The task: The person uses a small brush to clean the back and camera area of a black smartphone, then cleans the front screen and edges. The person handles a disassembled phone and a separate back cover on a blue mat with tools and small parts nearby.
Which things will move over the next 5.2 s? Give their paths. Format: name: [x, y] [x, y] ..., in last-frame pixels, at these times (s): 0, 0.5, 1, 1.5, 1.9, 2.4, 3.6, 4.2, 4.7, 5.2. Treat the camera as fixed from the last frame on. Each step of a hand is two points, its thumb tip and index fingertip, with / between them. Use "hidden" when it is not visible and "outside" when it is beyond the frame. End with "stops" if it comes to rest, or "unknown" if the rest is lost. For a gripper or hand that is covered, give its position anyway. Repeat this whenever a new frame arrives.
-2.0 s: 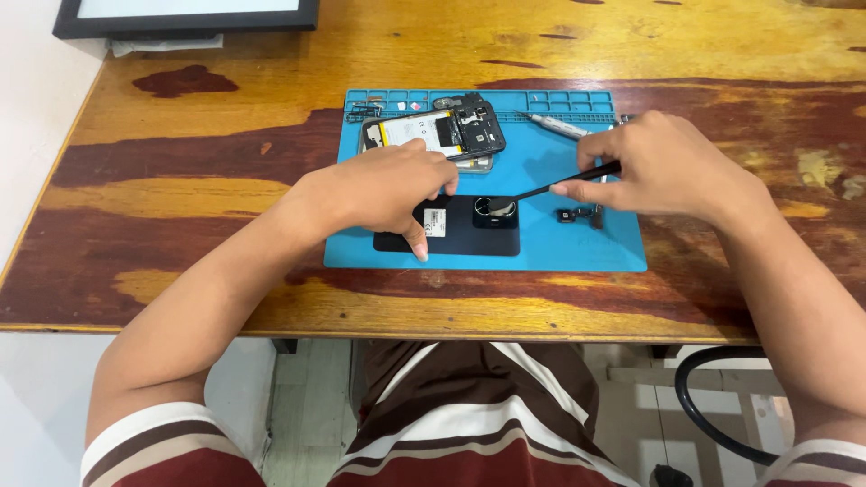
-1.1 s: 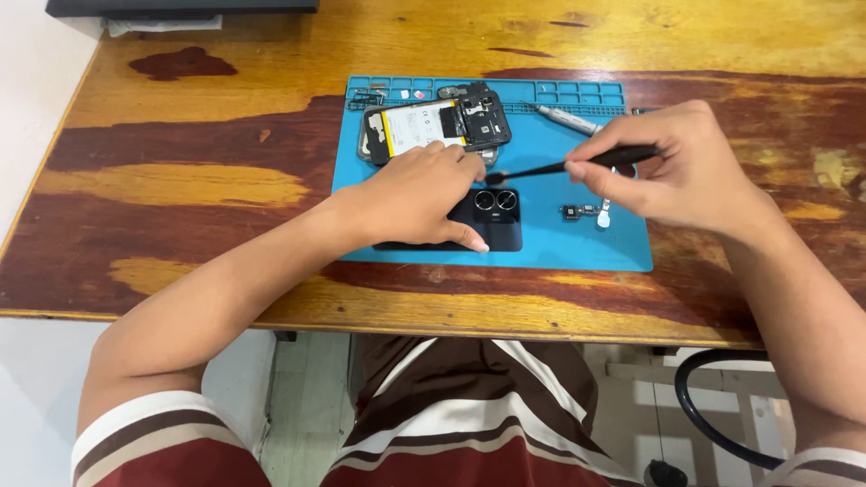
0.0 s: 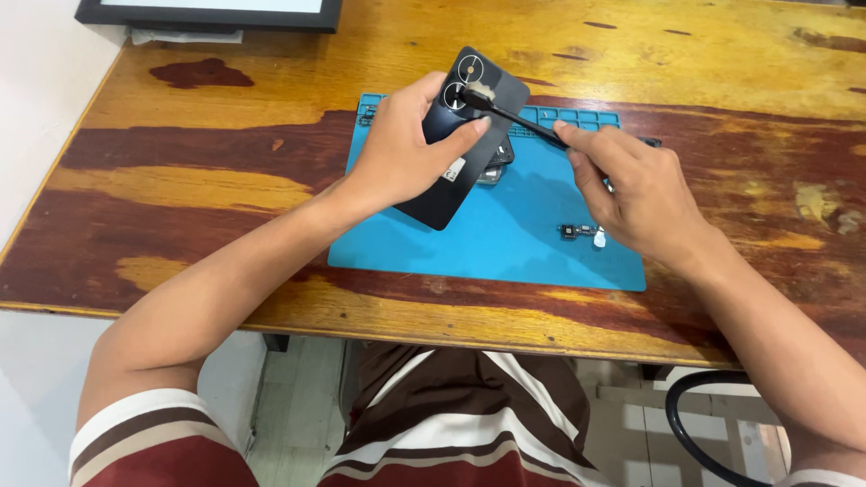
small black brush: [544, 134] [541, 134] [536, 140] [545, 137] [567, 114] [550, 143] [529, 183] [529, 177] [522, 184] [532, 197]
black phone back cover: [457, 146] [453, 149] [454, 173] [454, 166] [454, 172] [453, 162] [472, 179] [477, 186] stops
left hand: [488, 124]/[485, 91] [483, 126]/[484, 99] [486, 160]/[491, 132] [489, 154]/[494, 127] [485, 165]/[479, 145] [480, 149]/[477, 126] [422, 91]/[517, 124] [434, 94]/[527, 129] [439, 97]/[525, 129] [445, 97]/[528, 136]
right hand: [572, 155]/[561, 129] [569, 159]/[559, 132] [559, 162]/[551, 136] [570, 160]/[560, 135] [587, 137]/[587, 112] [571, 157]/[575, 150] [543, 195]/[549, 192] [541, 191]/[548, 192] [540, 191]/[548, 214] [546, 205]/[567, 219]

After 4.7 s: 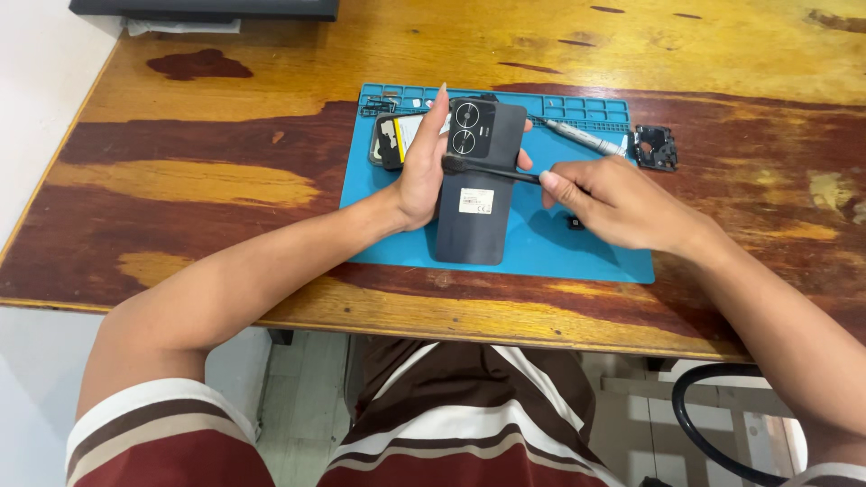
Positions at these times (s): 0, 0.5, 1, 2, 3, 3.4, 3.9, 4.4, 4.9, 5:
small black brush: [525, 177] [535, 190] [539, 187] [539, 177] [535, 193] [541, 220] [552, 228] [560, 184] [560, 150] [557, 155]
left hand: [440, 89]/[528, 122] [447, 89]/[531, 129] [457, 97]/[529, 126] [467, 98]/[524, 124] [470, 97]/[524, 124] [476, 101]/[525, 125] [477, 102]/[526, 127] [479, 105]/[529, 128] [467, 98]/[527, 122] [467, 99]/[523, 121]
right hand: [543, 184]/[552, 207] [549, 198]/[570, 212] [550, 193]/[561, 184] [557, 184]/[578, 186] [551, 204]/[576, 215] [558, 223]/[584, 223] [564, 234]/[605, 243] [574, 187]/[575, 196] [570, 158]/[583, 163] [563, 165]/[580, 174]

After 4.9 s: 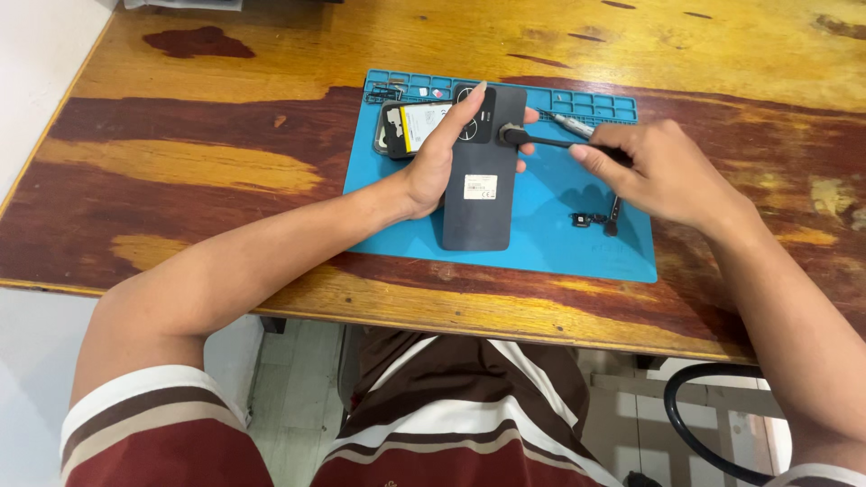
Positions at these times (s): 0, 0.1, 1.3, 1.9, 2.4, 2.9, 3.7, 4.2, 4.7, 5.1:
small black brush: [568, 145] [565, 150] [549, 235] [560, 196] [563, 225] [543, 204] [527, 226] [522, 212] [529, 183] [544, 186]
right hand: [579, 154]/[591, 159] [571, 160]/[588, 170] [553, 247]/[575, 246] [566, 197]/[597, 214] [571, 226]/[587, 229] [549, 208]/[581, 225] [536, 231]/[567, 238] [529, 217]/[558, 231] [533, 187]/[548, 200] [555, 196]/[565, 204]

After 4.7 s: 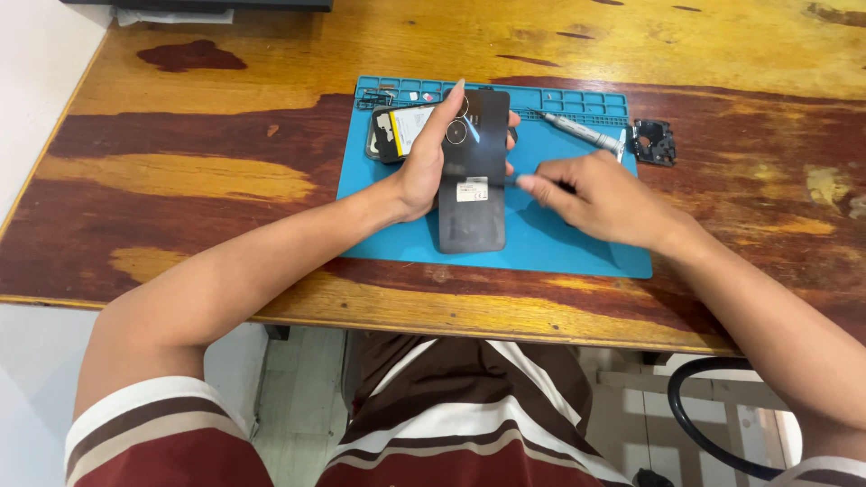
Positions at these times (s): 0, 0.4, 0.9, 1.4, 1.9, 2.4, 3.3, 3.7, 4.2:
small black brush: [520, 183] [535, 185] [568, 133] [562, 150] [620, 106] [584, 162] [603, 157] [587, 206] [570, 215]
black phone back cover: [474, 170] [476, 170] [476, 173] [475, 174] [361, 63] [307, 91] [326, 119] stops
left hand: [456, 85]/[515, 119] [462, 87]/[518, 124] [463, 84]/[519, 128] [466, 82]/[521, 128] outside [345, 44]/[336, 53] [367, 83]/[339, 77] [368, 72]/[335, 70] [369, 72]/[338, 69]
right hand: [523, 187]/[539, 198] [546, 194]/[557, 202] [581, 137]/[606, 157] [573, 161]/[579, 167] [631, 115]/[646, 116] [594, 170]/[609, 175] [613, 141]/[637, 186] [603, 187]/[637, 199] [584, 197]/[607, 216]

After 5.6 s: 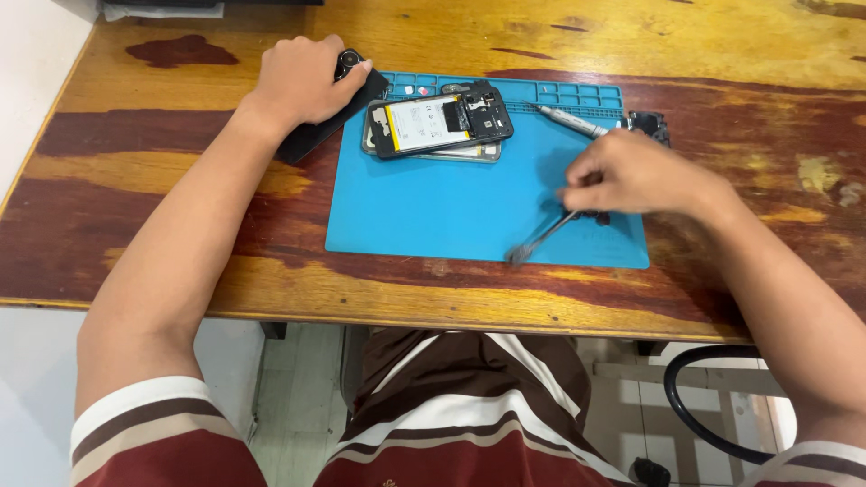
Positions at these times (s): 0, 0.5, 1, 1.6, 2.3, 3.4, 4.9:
small black brush: [563, 221] [578, 217] [642, 197] [613, 206] [567, 202] [617, 104] [616, 107]
black phone back cover: [326, 115] [328, 116] [329, 113] [328, 116] [327, 114] [442, 245] [442, 245]
disassembled black phone with exposed battery: [440, 122] [440, 122] [440, 122] [440, 122] [440, 122] [439, 126] [438, 198]
left hand: [366, 68]/[335, 62] [365, 68]/[333, 65] [366, 65]/[335, 61] [364, 69]/[334, 66] [364, 68]/[331, 65] [443, 171]/[436, 76] [417, 241]/[445, 175]
right hand: [569, 200]/[594, 205] [581, 199]/[610, 201] [634, 183]/[655, 183] [605, 195]/[616, 188] [579, 198]/[599, 208] [627, 106]/[642, 110] [623, 110]/[643, 114]

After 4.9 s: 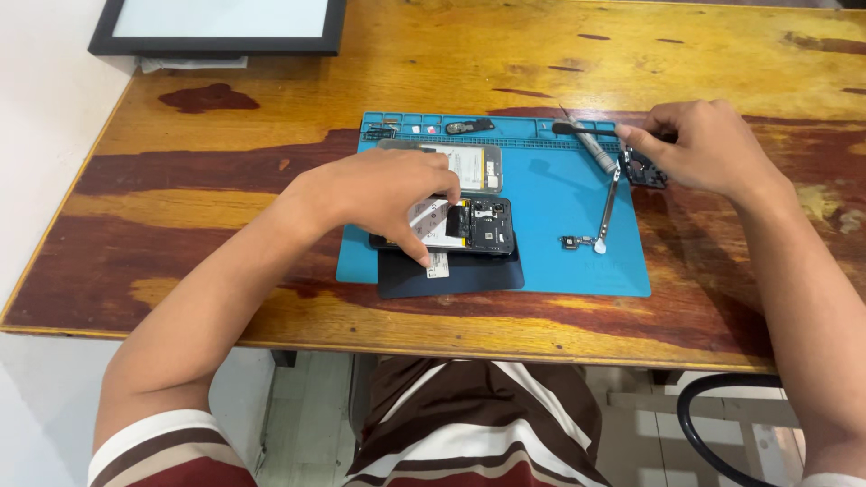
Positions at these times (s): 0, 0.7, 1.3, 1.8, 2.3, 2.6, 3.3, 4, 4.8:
small black brush: [616, 133] [617, 131] [614, 136] [610, 136] [605, 141] [581, 155] [575, 163] stops
phone in clear case: [447, 166] [435, 166] [435, 167] [426, 152] [417, 129] [415, 131] [384, 79] [340, 92] [317, 140]
left hand: [424, 265]/[450, 201] [399, 194]/[412, 141] [402, 191]/[411, 145] [395, 175]/[400, 129] [388, 156]/[397, 110] [388, 155]/[396, 114] [368, 114]/[347, 74] [332, 108]/[308, 80] [346, 166]/[294, 149]
right hand: [622, 136]/[643, 139] [625, 135]/[650, 142] [619, 138]/[642, 142] [618, 138]/[639, 139] [613, 143]/[634, 149] [587, 161]/[608, 160] [584, 163]/[602, 164] stops

